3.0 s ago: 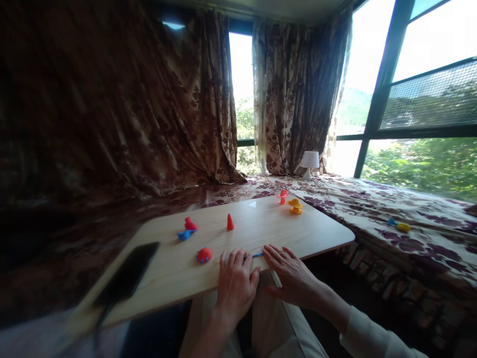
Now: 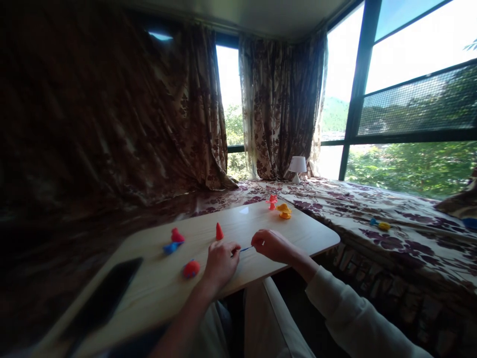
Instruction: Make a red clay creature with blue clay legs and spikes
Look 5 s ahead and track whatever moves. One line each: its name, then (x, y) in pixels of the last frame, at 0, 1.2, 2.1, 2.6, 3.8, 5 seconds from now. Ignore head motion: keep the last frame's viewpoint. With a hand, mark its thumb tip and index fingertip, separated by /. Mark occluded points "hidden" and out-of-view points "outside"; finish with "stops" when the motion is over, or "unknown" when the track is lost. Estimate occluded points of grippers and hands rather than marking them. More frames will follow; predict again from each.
long blue clay strip: (244, 249) (209, 246) stops
left hand: (238, 250)/(242, 250) (230, 269)/(232, 269) (226, 276)/(230, 276) (229, 275)/(232, 277) (231, 280)/(234, 280) (228, 282)/(234, 283)
right hand: (258, 245)/(251, 248) (233, 272)/(233, 271) (238, 271)/(233, 269) (237, 276)/(230, 276) (237, 276)/(232, 277) (235, 280)/(231, 273)

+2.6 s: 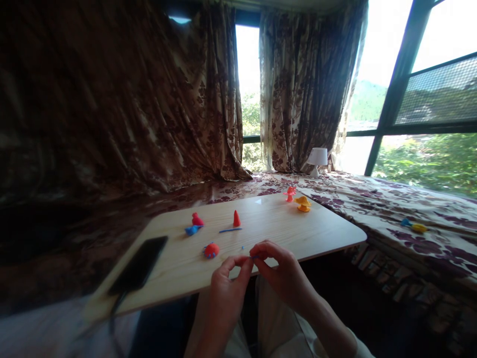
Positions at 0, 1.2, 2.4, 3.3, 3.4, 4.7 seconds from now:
red clay body with blue legs: (212, 251) (212, 251) (212, 251) (212, 251) (212, 251) (252, 275)
short blue clay piece: (251, 258) (253, 260) (255, 260) (256, 259) (257, 259) (263, 265)
left hand: (252, 258)/(253, 260) (253, 263)/(255, 264) (250, 265)/(255, 266) (201, 240)/(201, 239) (207, 242)/(205, 246) (253, 278)/(249, 263)
right hand: (258, 260)/(252, 259) (258, 260)/(254, 261) (257, 263)/(252, 257) (259, 257)/(259, 259) (259, 258)/(258, 260) (264, 260)/(261, 268)

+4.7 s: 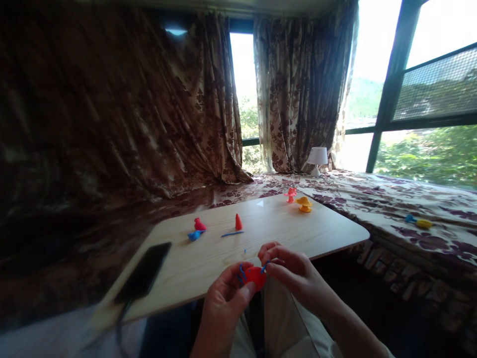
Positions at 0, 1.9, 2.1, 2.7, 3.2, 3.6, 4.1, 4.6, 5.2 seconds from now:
red clay body with blue legs: (253, 277) (253, 292) (252, 291) (251, 289) (213, 276) (206, 274) (212, 272) (214, 275) (222, 283)
long blue clay strip: (233, 234) (233, 234) (233, 234) (233, 234) (233, 234) (233, 234) (232, 234) (231, 231) (211, 243)
short blue clay piece: (264, 267) (256, 283) (255, 280) (253, 275) (211, 261) (209, 260) (215, 257) (218, 259) (227, 264)
left hand: (254, 280)/(251, 266) (255, 282)/(244, 257) (252, 279)/(243, 255) (252, 280)/(244, 256) (212, 264)/(205, 251) (210, 260)/(203, 250) (215, 258)/(212, 250) (217, 260)/(214, 253) (223, 262)/(226, 253)
right hand: (264, 262)/(262, 270) (256, 271)/(256, 281) (261, 268)/(259, 280) (257, 276)/(260, 292) (253, 244)/(249, 248) (246, 231)/(242, 232) (243, 231)/(240, 231) (242, 231)/(240, 235) (230, 243)/(226, 243)

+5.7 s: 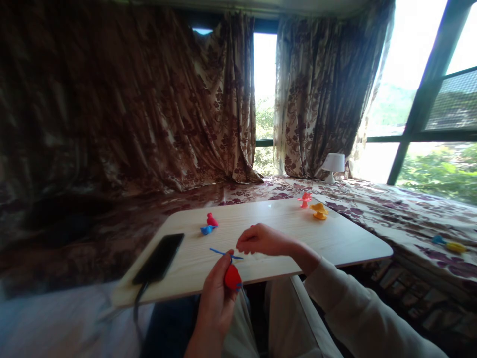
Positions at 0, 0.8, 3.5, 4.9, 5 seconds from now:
red clay body with blue legs: (233, 278) (234, 280) (224, 240) (226, 252) (226, 252)
long blue clay strip: (226, 254) (231, 258) (233, 228) (244, 230) (244, 230)
left hand: (228, 257)/(230, 251) (229, 260)/(234, 256) (222, 215)/(222, 214) (222, 241)/(222, 232) (222, 243)/(222, 233)
right hand: (242, 245)/(237, 248) (256, 230)/(258, 232) (264, 244)/(256, 243) (259, 248)/(252, 249) (259, 248)/(253, 250)

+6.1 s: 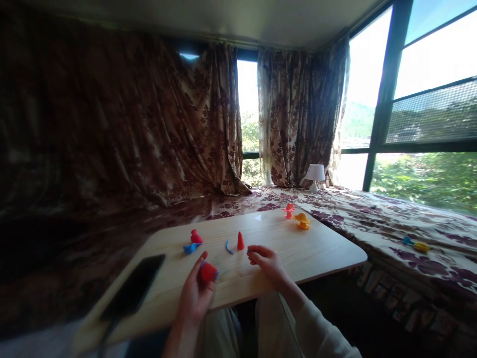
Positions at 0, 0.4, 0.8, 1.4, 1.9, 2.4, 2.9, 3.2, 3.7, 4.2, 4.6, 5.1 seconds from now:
tiny blue clay bit: (249, 253) (249, 252) (249, 251) hidden hidden hidden (260, 267) (259, 268) (259, 269) (259, 269) (261, 269) hidden
right hand: (247, 251)/(246, 249) (248, 252)/(247, 248) (248, 250)/(248, 252) (249, 250)/(248, 249) (250, 251)/(247, 249) (259, 261)/(252, 261) (267, 268)/(255, 267) (269, 268)/(257, 268) (262, 266)/(263, 271) (272, 263)/(260, 263) (270, 270)/(258, 273) (270, 270)/(263, 276)

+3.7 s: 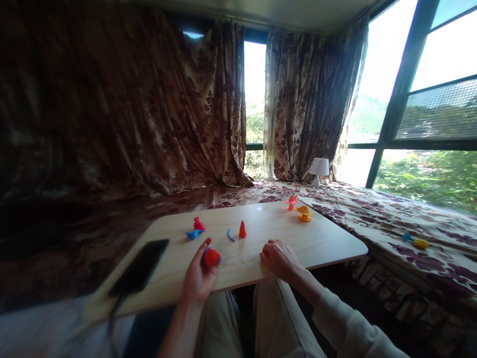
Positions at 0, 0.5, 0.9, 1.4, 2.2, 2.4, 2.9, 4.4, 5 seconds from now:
red clay body with blue legs: (212, 258) (213, 258) (213, 257) (213, 258) (212, 258) (213, 260) (212, 258) (211, 261) (239, 296)
tiny blue clay bit: (261, 256) (261, 257) (262, 257) hidden hidden hidden hidden hidden (249, 279)
left hand: (206, 247)/(209, 240) (206, 247)/(209, 240) (208, 246)/(209, 239) (206, 247)/(209, 238) (206, 247)/(208, 240) (206, 247)/(208, 240) (206, 247)/(209, 239) (206, 250)/(209, 244) (235, 286)/(228, 261)
right hand: (264, 254)/(265, 259) (274, 252)/(262, 251) (272, 258)/(259, 261) (272, 258)/(264, 264) (271, 263)/(268, 268) (273, 264)/(268, 268) (275, 268)/(267, 269) (267, 251)/(264, 256) (249, 278)/(242, 280)

